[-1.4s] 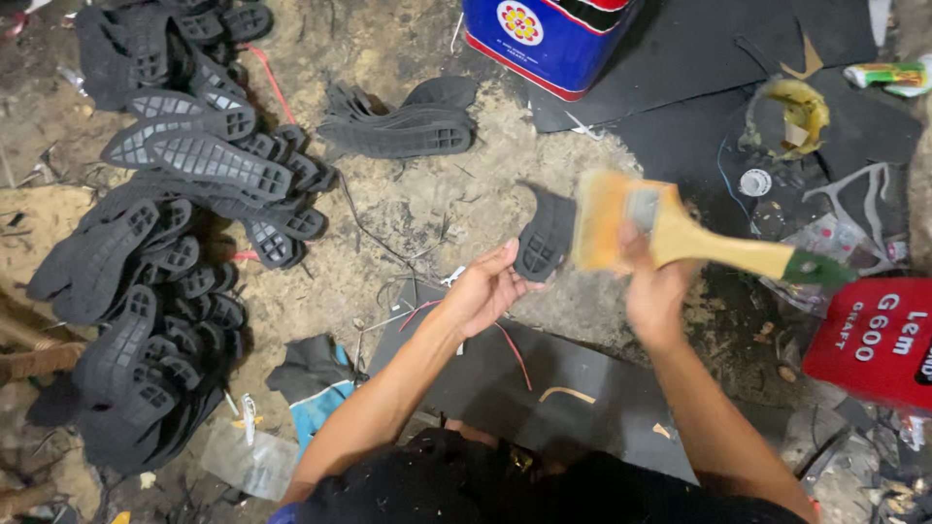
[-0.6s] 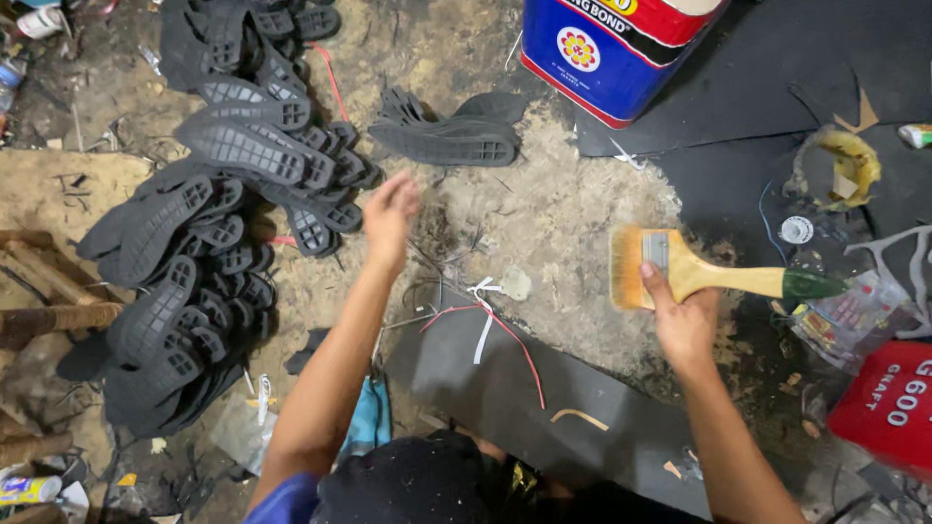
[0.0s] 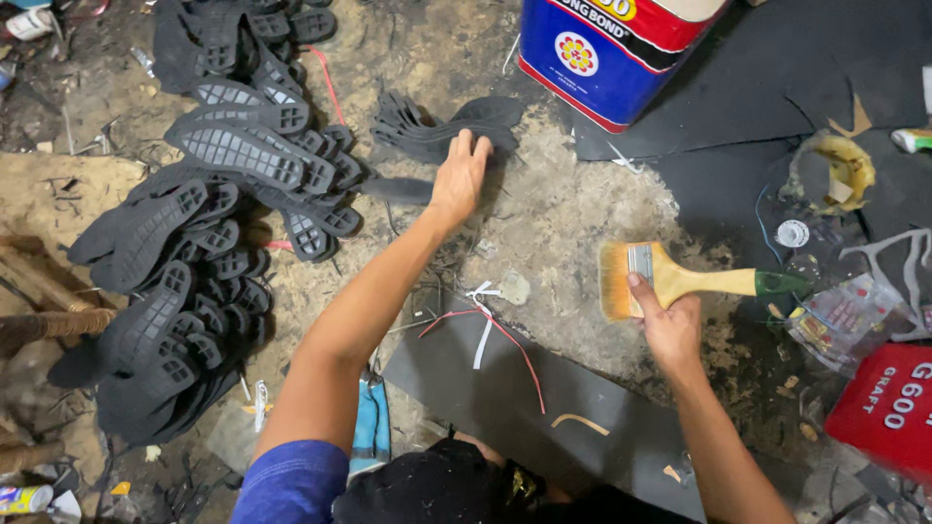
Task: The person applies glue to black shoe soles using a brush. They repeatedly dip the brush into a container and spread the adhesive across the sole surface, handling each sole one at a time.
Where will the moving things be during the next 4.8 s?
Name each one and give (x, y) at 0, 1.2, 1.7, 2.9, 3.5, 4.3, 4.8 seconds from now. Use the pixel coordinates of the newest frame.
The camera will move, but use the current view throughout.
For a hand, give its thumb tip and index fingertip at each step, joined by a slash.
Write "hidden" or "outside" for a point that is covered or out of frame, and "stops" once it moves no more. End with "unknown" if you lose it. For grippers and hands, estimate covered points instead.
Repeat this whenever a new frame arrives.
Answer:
wide paintbrush with wooden handle: (677, 281) (626, 215) (565, 287) (623, 202) (724, 241) (584, 288) (566, 285)
black shoe sole: (441, 144) (580, 260) (587, 257) (582, 257) (598, 246) (582, 257) (579, 260)
left hand: (484, 163)/(493, 145) (535, 345)/(542, 309) (536, 343)/(542, 311) (538, 341)/(544, 308) (603, 241)/(594, 212) (535, 351)/(547, 314) (535, 352)/(541, 317)
right hand: (634, 279)/(635, 277) (596, 240)/(590, 229) (575, 278)/(571, 250) (600, 220)/(597, 207) (686, 228)/(689, 230) (571, 283)/(579, 262) (577, 272)/(570, 252)

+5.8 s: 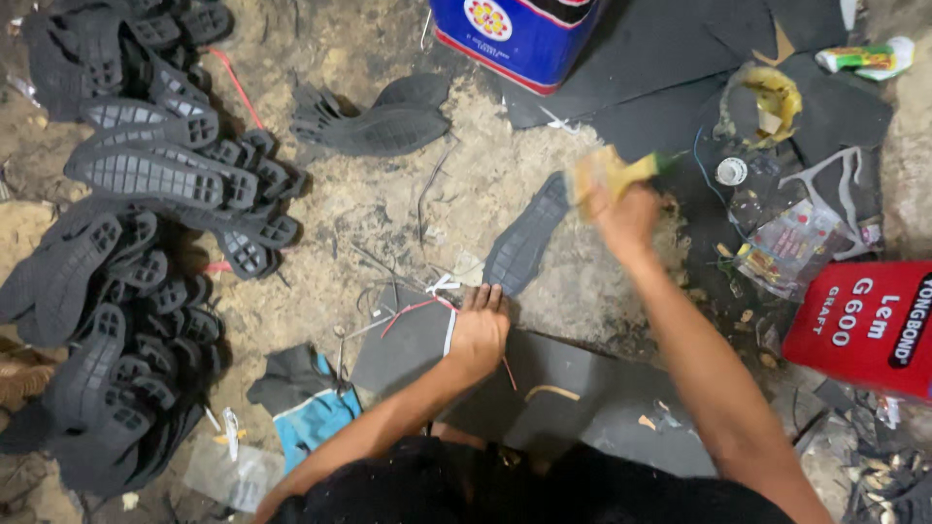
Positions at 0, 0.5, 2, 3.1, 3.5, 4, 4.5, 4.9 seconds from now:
wide paintbrush with wooden handle: (612, 176) (666, 252) (705, 219) (619, 209) (547, 270) (534, 241) (584, 202) (600, 194)
black shoe sole: (527, 237) (526, 227) (149, 178) stops
black shoe sole: (373, 132) (373, 132) (514, 251) (545, 241) (539, 251) (537, 252) stops
left hand: (502, 323)/(502, 297) (510, 250)/(508, 245) (484, 306)/(513, 268) (526, 306)/(524, 261) (496, 342)/(501, 305) (497, 343)/(502, 303) (492, 349)/(497, 314) (489, 353)/(493, 318)
right hand: (575, 201)/(582, 189) (629, 243)/(636, 239) (668, 213)/(678, 202) (587, 212)/(587, 220) (552, 248)/(566, 229) (532, 255)/(541, 245) (551, 221)/(551, 209) (565, 206)/(580, 199)

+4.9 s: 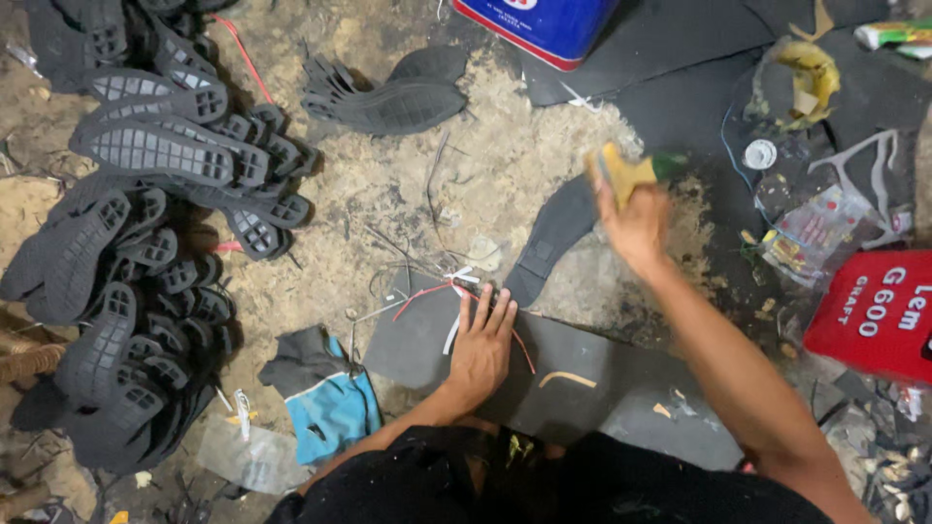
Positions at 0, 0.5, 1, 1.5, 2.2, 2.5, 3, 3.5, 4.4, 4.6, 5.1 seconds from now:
wide paintbrush with wooden handle: (626, 175) (662, 171) (694, 217) (670, 222) (645, 242) (677, 248) (602, 176) (573, 228) (732, 206) (757, 245) (607, 209)
black shoe sole: (550, 239) (559, 232) (429, 170) (178, 135) stops
black shoe sole: (387, 108) (387, 108) (387, 108) (387, 108) (540, 168) (574, 220) (565, 226) (573, 209) (578, 213) (577, 225) (532, 202)
left hand: (506, 338)/(510, 302) (535, 315)/(521, 282) (380, 202)/(395, 188) (321, 128)/(277, 75) (500, 178)/(510, 178) (534, 290)/(525, 256) (524, 323)/(532, 282) (518, 324)/(530, 283) (577, 236)/(557, 206) (580, 230)/(566, 245) (515, 250)/(518, 217)
right hand: (589, 187)/(604, 180) (628, 184)/(639, 189) (651, 213)/(654, 212) (632, 223)/(635, 222) (617, 248)/(637, 244) (630, 241)/(638, 234) (578, 201)/(579, 184) (565, 228)/(561, 211) (691, 188)/(706, 180) (712, 221)/(736, 210) (579, 209)/(589, 196)

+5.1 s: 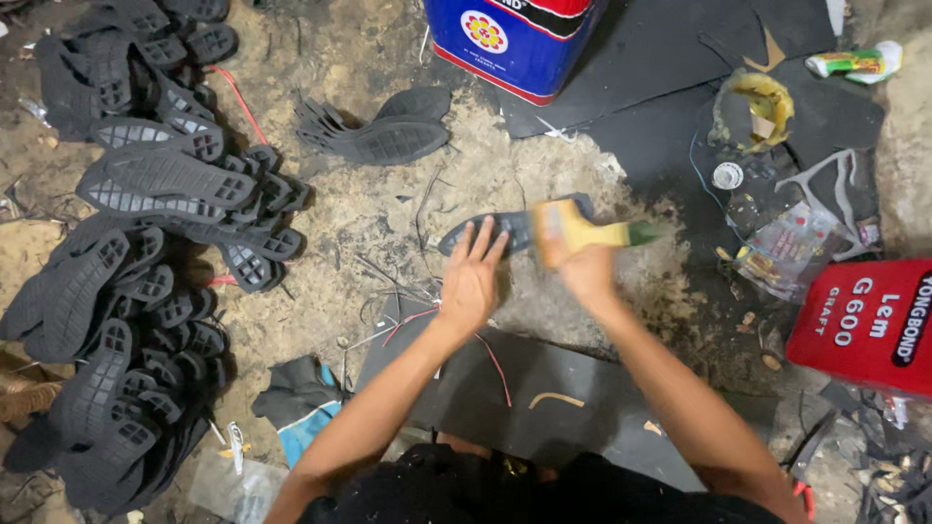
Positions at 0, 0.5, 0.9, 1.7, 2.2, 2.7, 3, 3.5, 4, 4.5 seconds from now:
wide paintbrush with wooden handle: (582, 233) (564, 200) (635, 243) (553, 298) (597, 270) (635, 247) (563, 257) (548, 221) (492, 253) (576, 207)
black shoe sole: (513, 229) (510, 229) (521, 224) (407, 170) outside (509, 267) (486, 281) (476, 276) (458, 292) (501, 256)
left hand: (497, 274)/(499, 243) (490, 275)/(493, 245) (478, 257)/(460, 220) (381, 201)/(390, 194) (98, 421)/(12, 477) (497, 317)/(510, 284) (462, 298)/(471, 281) (438, 303)/(439, 291) (430, 331)/(433, 316) (486, 312)/(467, 257)
right hand: (556, 234)/(565, 221) (570, 183)/(573, 175) (598, 232)/(613, 222) (521, 307)/(527, 289) (555, 277)/(562, 264) (594, 246)/(606, 229) (527, 265)/(536, 249) (521, 229)/(533, 205) (487, 257)/(502, 243) (545, 212)/(550, 201)

